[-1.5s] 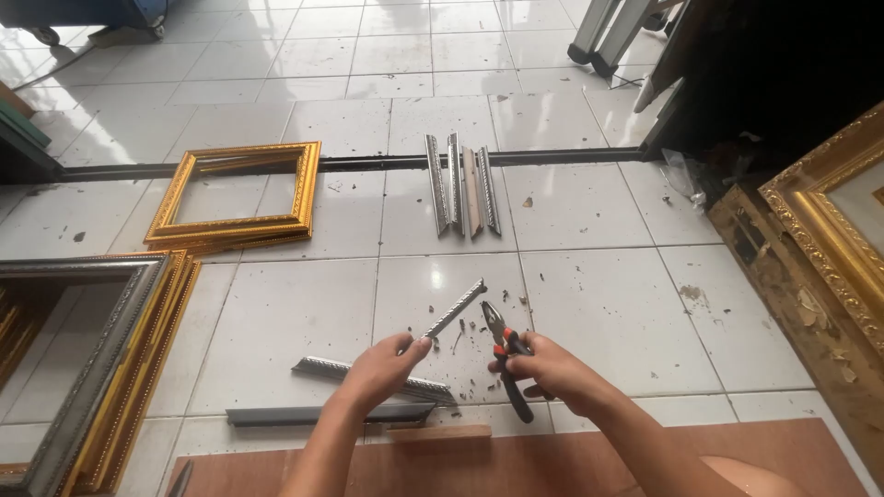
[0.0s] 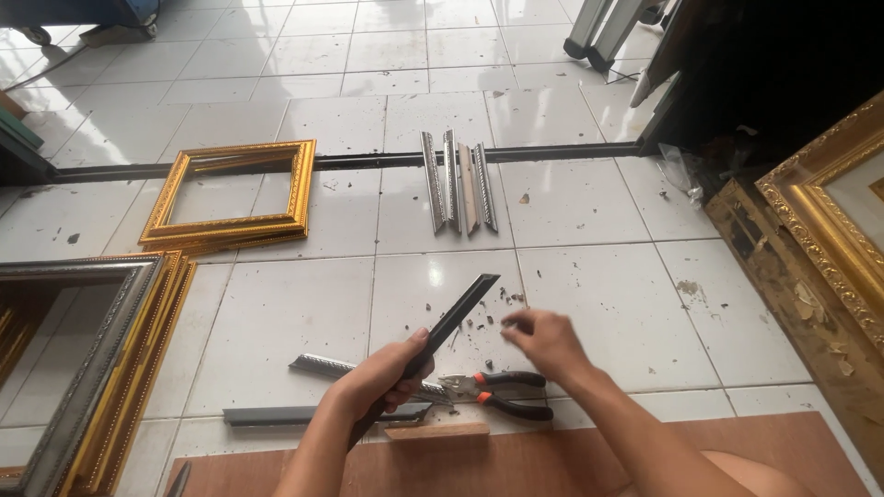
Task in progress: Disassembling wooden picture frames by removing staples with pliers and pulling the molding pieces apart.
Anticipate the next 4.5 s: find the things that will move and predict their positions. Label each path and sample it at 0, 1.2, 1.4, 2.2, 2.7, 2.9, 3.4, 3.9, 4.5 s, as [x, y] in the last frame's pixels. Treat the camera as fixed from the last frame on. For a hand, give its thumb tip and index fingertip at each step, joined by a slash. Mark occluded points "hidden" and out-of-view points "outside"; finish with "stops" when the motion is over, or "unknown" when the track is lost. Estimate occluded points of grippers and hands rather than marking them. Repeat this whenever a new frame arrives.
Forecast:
pliers with black and orange handles: [490, 391] [490, 391] [490, 391] [490, 391] [490, 391] [490, 391] [490, 391] [491, 389] [493, 329]
short silver patterned molding piece: [425, 352] [501, 280] [490, 277] [458, 165] [453, 179] stops
short silver patterned molding piece: [370, 378] [370, 378] [370, 378] [370, 378] [370, 378] [370, 378] [407, 381] [424, 349] [418, 341]
left hand: [428, 329]/[409, 378] [318, 287]/[344, 350] [362, 301]/[370, 341] [382, 295]/[353, 288] [330, 289]/[360, 302] [319, 311]/[351, 311] [436, 361]/[412, 385] [434, 351]/[434, 350] [420, 337]/[431, 335]
right hand: [502, 333]/[502, 323] [544, 297]/[566, 312] [528, 299]/[541, 301] [462, 202]/[472, 190] [448, 243]/[452, 227] [394, 344]/[399, 328] [440, 361]/[446, 358] [487, 402]/[502, 399] [485, 348]/[502, 344]

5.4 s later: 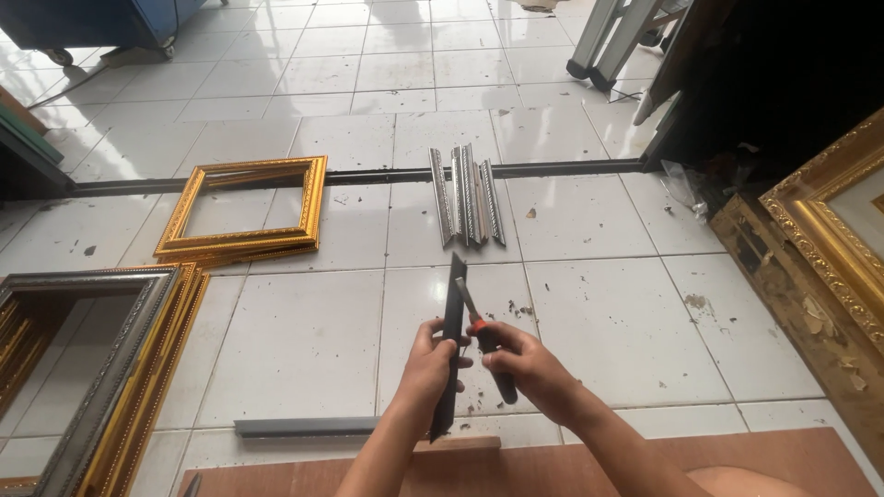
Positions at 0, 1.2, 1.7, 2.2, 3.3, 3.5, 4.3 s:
pliers with black and orange handles: [483, 335] [479, 334] [484, 337] [491, 341] [478, 344] [484, 347] [484, 355]
left hand: [447, 345]/[454, 324] [456, 343]/[471, 315] [460, 348]/[477, 317] [449, 339]/[472, 331] [463, 333]/[459, 325] [480, 347]/[462, 323] [460, 335]/[471, 314]
right hand: [486, 359]/[465, 337] [475, 335]/[473, 339] [464, 365]/[487, 336] [488, 374]/[483, 350] [475, 386]/[490, 371] [469, 381]/[484, 368] [468, 364]/[458, 378]

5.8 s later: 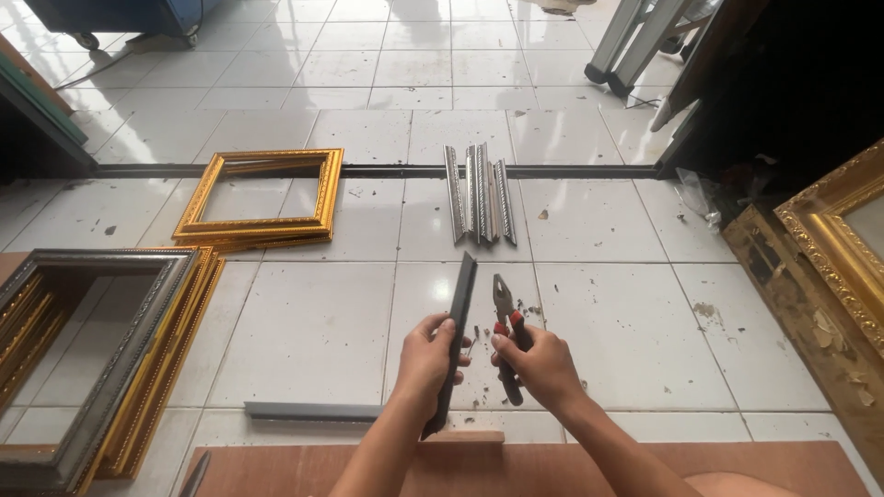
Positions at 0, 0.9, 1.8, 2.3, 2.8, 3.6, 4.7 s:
pliers with black and orange handles: [510, 333] [503, 334] [509, 339] [496, 344] [512, 335] [491, 360] [485, 389]
short silver patterned molding piece: [452, 342] [461, 337] [476, 333] [452, 329] [400, 308] [397, 322] [396, 298]
left hand: [448, 322]/[454, 316] [464, 338]/[471, 310] [475, 338]/[491, 315] [450, 323]/[453, 302] [405, 311]/[394, 301] [418, 318]/[397, 316] [396, 291]/[392, 286]
right hand: [495, 339]/[496, 347] [494, 363]/[483, 329] [492, 363]/[510, 358] [492, 364]/[484, 355] [492, 357]/[515, 349] [467, 369]/[494, 370] [476, 414]/[480, 407]

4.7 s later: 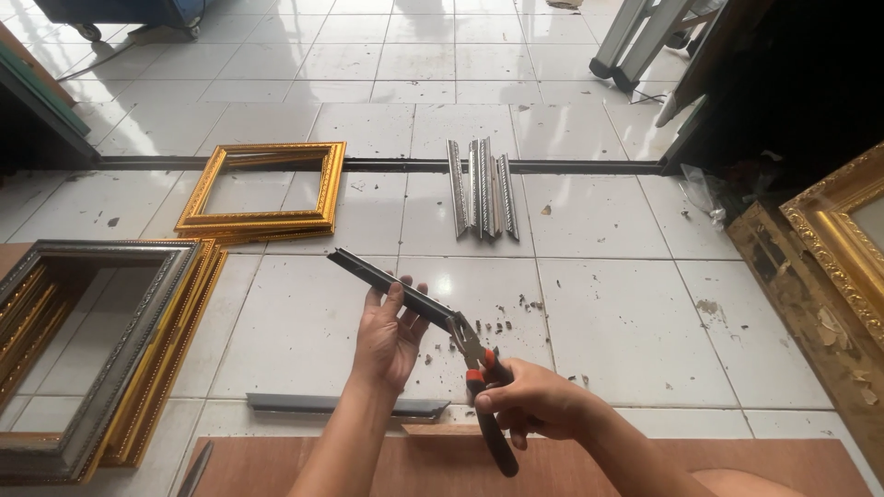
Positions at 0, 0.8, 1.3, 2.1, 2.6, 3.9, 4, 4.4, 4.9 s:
pliers with black and orange handles: [485, 382] [491, 379] [494, 370] [491, 368] [486, 379] [517, 368] [514, 368] [514, 366] [518, 360]
short silver patterned molding piece: [396, 291] [386, 291] [381, 292] [376, 298] [389, 290] [385, 297] [387, 299] [398, 304] [419, 331]
left hand: [396, 285]/[393, 280] [390, 284]/[387, 280] [390, 285]/[384, 282] [381, 292]/[370, 289] [393, 285]/[387, 280] [397, 293]/[383, 287] [408, 293]/[385, 289] [421, 306]/[394, 295] [420, 327]/[425, 347]
right hand: [475, 407]/[479, 401] [478, 401]/[497, 398] [483, 391]/[481, 384] [480, 381]/[480, 367] [472, 398]/[502, 385] [508, 362]/[516, 360] [501, 336]/[501, 325] [495, 333]/[493, 349] [533, 383]/[534, 383]

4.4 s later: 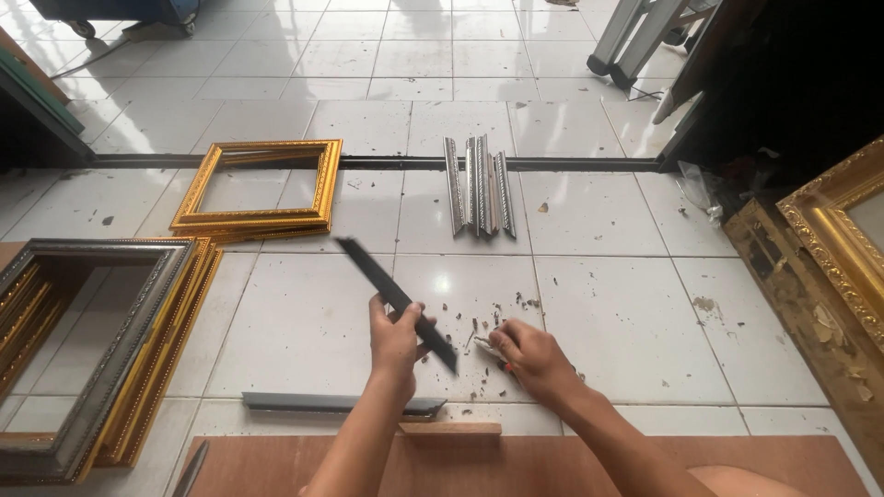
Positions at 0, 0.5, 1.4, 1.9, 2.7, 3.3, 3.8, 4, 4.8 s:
short silver patterned molding piece: [398, 301] [418, 329] [438, 322] [474, 348] [454, 342] [512, 293] [510, 192] [509, 183] [496, 186]
left hand: [420, 304]/[393, 293] [419, 325]/[425, 344] [442, 316]/[453, 316] [482, 321]/[475, 370] [469, 328]/[480, 315] [420, 300]/[422, 298] [352, 286]/[393, 273] [358, 292]/[393, 279] [456, 344]/[498, 317]
right hand: [495, 330]/[493, 346] [533, 380]/[535, 380] [507, 343]/[510, 350] [536, 285]/[520, 314] [507, 322]/[489, 321] [521, 315]/[502, 325] [518, 229]/[508, 234] [513, 213]/[511, 221] [447, 365]/[429, 324]

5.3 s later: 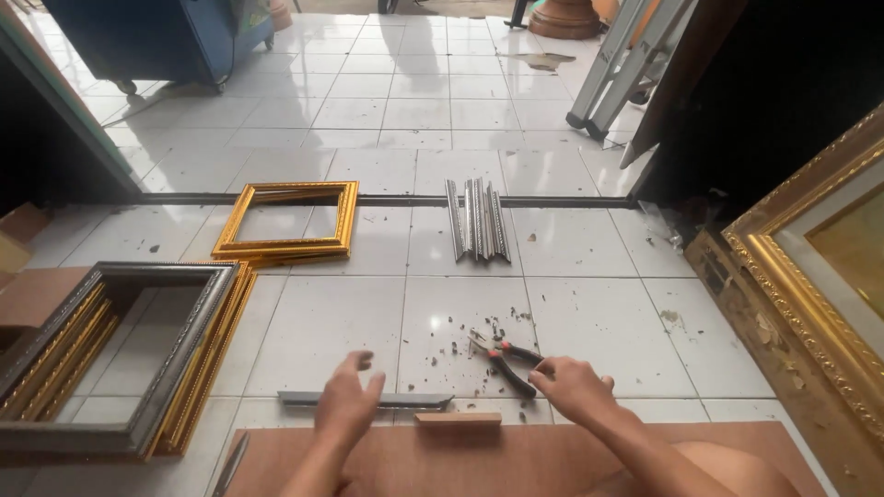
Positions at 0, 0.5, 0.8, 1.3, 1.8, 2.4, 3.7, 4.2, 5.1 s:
pliers with black and orange handles: [506, 359] [503, 354] [505, 348] [505, 348] [504, 349] [499, 334] [493, 343] stops
long silver-gray molding piece: [367, 400] [368, 385] [415, 295] [423, 338] [394, 373] [393, 372] [426, 364] [424, 367] [419, 363]
left hand: [380, 374]/[371, 356] [379, 388]/[397, 379] [405, 273]/[386, 271] [430, 328]/[434, 359] [441, 349]/[437, 344] [441, 337]/[434, 338] [464, 343]/[455, 324] [460, 347]/[455, 332] [450, 334]/[448, 331]
right hand: [535, 372]/[534, 380] [511, 384]/[509, 366] [488, 337]/[486, 337] [497, 334]/[487, 331] [499, 381]/[505, 365] [502, 359]/[493, 357] [486, 353]/[479, 361] [485, 355]/[478, 366] [488, 367]/[483, 357]

